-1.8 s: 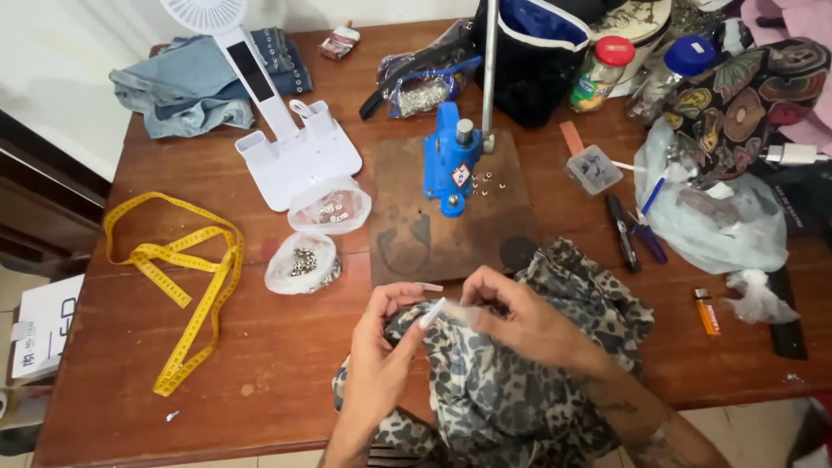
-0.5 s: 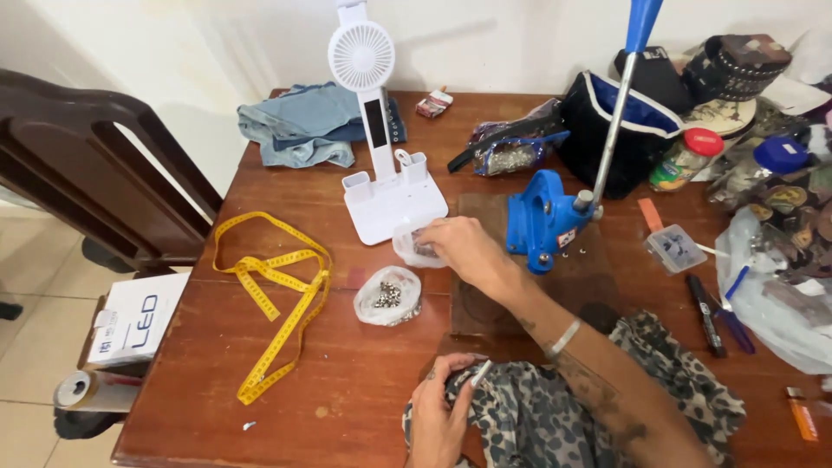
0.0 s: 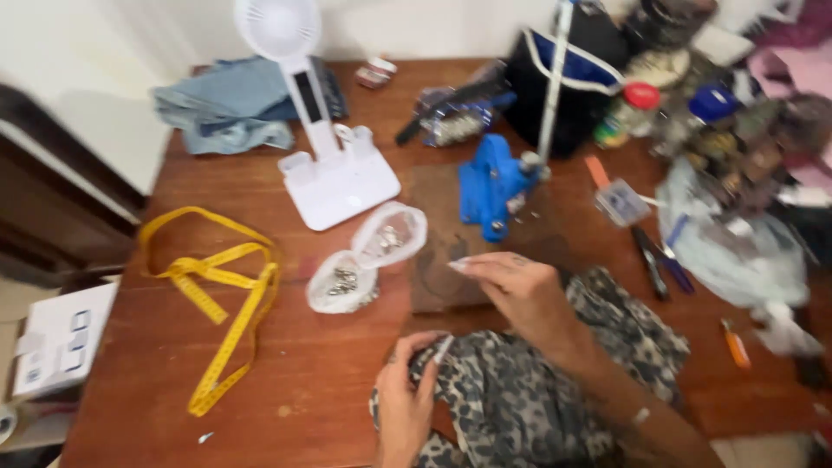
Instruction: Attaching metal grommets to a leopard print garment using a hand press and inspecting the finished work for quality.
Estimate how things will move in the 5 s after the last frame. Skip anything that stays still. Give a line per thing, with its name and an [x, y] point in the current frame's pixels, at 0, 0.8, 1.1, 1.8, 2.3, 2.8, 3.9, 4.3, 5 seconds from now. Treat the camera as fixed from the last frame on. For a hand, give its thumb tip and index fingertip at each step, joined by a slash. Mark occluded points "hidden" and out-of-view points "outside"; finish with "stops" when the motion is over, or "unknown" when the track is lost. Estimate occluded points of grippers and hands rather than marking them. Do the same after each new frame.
leopard print garment: [520, 390] [561, 380] [560, 388] [563, 395] [567, 365] [564, 349] stops
left hand: [436, 359]/[440, 337] [436, 350]/[437, 332] [480, 313]/[484, 295] [474, 317]/[473, 322] [476, 267]/[471, 259] [469, 232]/[461, 225] [478, 264]/[510, 244] [467, 268]/[499, 248] [455, 264]/[499, 238]
right hand: [476, 274]/[460, 269] [569, 263]/[565, 248] [519, 316]/[510, 328] [521, 329]/[509, 328] [520, 256]/[519, 249] [511, 226]/[529, 222] [506, 229]/[522, 221] [518, 249]/[538, 229] [548, 234]/[583, 235]

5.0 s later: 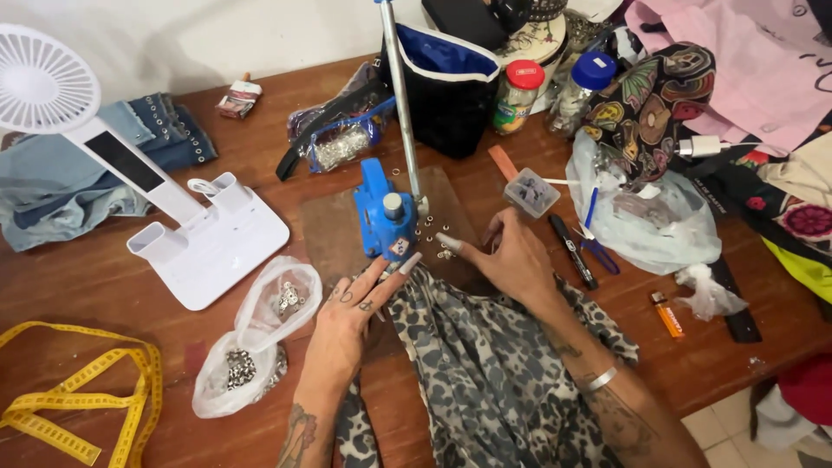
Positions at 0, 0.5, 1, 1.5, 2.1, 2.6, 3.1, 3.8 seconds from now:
leopard print garment: [494, 371] [491, 371] [490, 370] [486, 353] [480, 357] [485, 359] [485, 362] [483, 368]
left hand: [361, 308]/[400, 271] [355, 312]/[400, 271] [376, 306]/[402, 272] [346, 321]/[401, 272] [383, 304]/[410, 277] [385, 304]/[411, 281] [385, 301]/[411, 278] [379, 304]/[410, 277]
right hand: [457, 246]/[494, 236] [479, 233]/[492, 236] [477, 236]/[483, 242] [469, 235]/[470, 228] [401, 267]/[403, 265] [396, 271]/[393, 266] [400, 267]/[399, 258] [432, 265]/[433, 255]

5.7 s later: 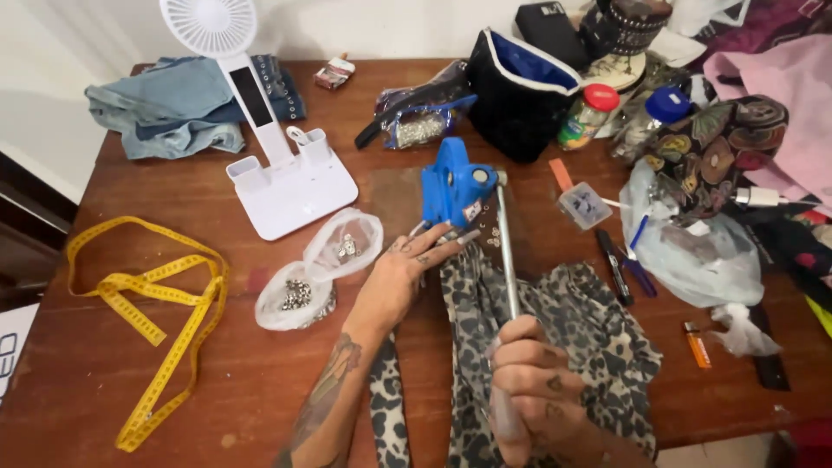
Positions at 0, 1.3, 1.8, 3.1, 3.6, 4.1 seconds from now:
leopard print garment: [546, 331] [537, 339] [518, 341] [537, 383] [534, 408] [530, 400]
left hand: [411, 268]/[461, 245] [435, 258]/[469, 248] [411, 240]/[415, 211] [435, 407]/[448, 385] [445, 448]/[460, 430] [446, 440]/[459, 425]
right hand: [507, 367]/[496, 402] outside [482, 255]/[479, 258] [503, 389]/[507, 382] [441, 320]/[460, 300] [457, 242]/[458, 228]

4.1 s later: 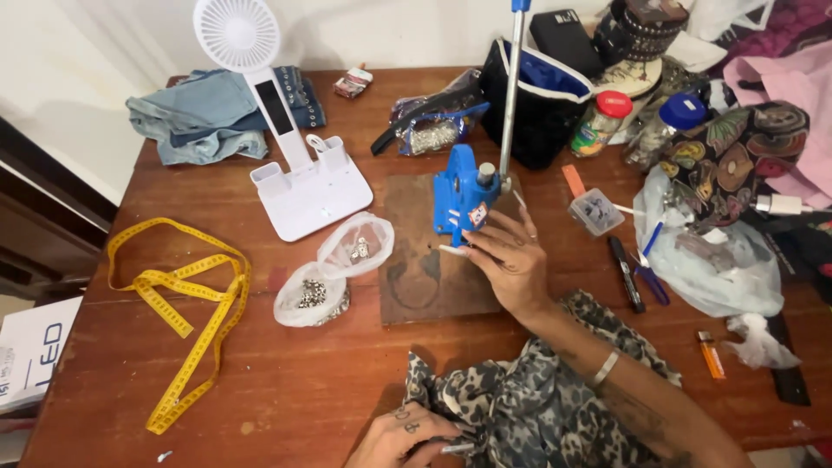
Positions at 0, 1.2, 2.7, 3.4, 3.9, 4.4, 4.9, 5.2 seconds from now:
leopard print garment: [533, 403] [556, 436] [566, 392] [547, 365] [543, 367] [542, 365] [557, 404] [561, 410]
left hand: [449, 438]/[463, 424] [420, 332]/[431, 294] [460, 354]/[464, 353] [461, 363]/[461, 364] [461, 361]/[463, 362] [462, 361]/[465, 360] [450, 333]/[460, 336] [442, 326]/[446, 338]
right hand: [466, 247]/[467, 234] [563, 346]/[562, 336] [578, 251]/[584, 239] [517, 225]/[518, 220] [473, 239]/[476, 232] [480, 247]/[475, 233] [495, 329]/[486, 333] [506, 312]/[506, 332]

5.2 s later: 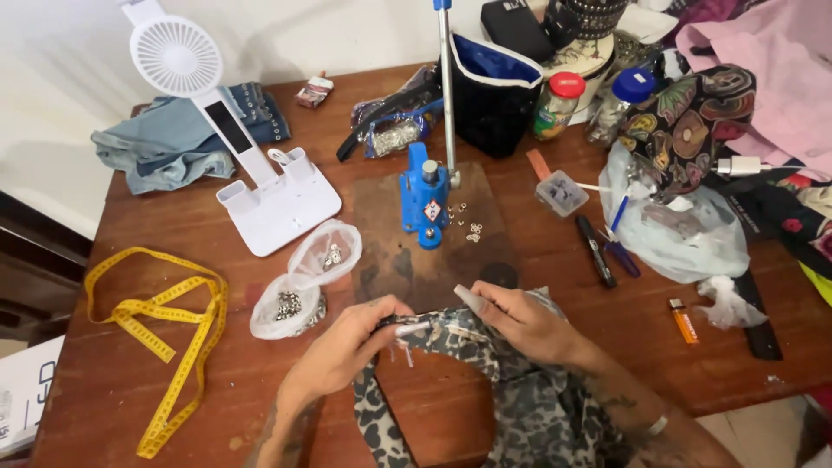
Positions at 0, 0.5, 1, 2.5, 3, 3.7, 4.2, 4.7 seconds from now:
leopard print garment: [526, 390] [524, 393] [509, 369] [499, 344] [499, 346] [518, 341] [517, 338] [514, 332]
left hand: [404, 322]/[409, 333] [425, 330]/[422, 335] [413, 267]/[419, 266] [406, 255]/[422, 239] [411, 269]/[437, 249] [384, 281]/[430, 241] [387, 276]/[432, 242] [399, 269]/[432, 243]
right hand: [469, 300]/[473, 320] [458, 303]/[463, 320] [455, 245]/[452, 256] [439, 228]/[441, 243] [449, 234]/[451, 237] [486, 219]/[512, 205] [488, 206]/[511, 211] [494, 198]/[509, 210]

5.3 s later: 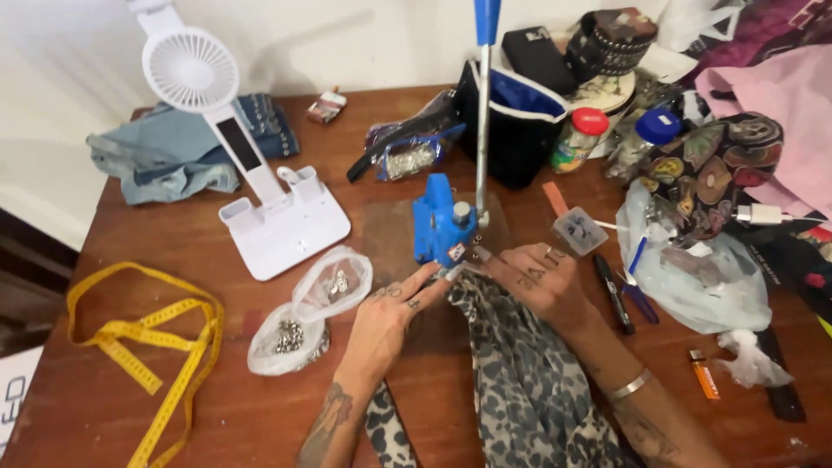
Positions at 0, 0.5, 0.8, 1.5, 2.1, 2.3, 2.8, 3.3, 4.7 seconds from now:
leopard print garment: [526, 383] [524, 380] [526, 381] [531, 386] [531, 388] [527, 393] [532, 394] [528, 393] [541, 410]
right hand: [484, 258]/[484, 257] [453, 265]/[456, 268] [450, 263]/[453, 264] [439, 268]/[448, 264] [464, 276]/[469, 258] [463, 275]/[469, 258] [452, 267]/[457, 263] [449, 267]/[454, 261] unknown

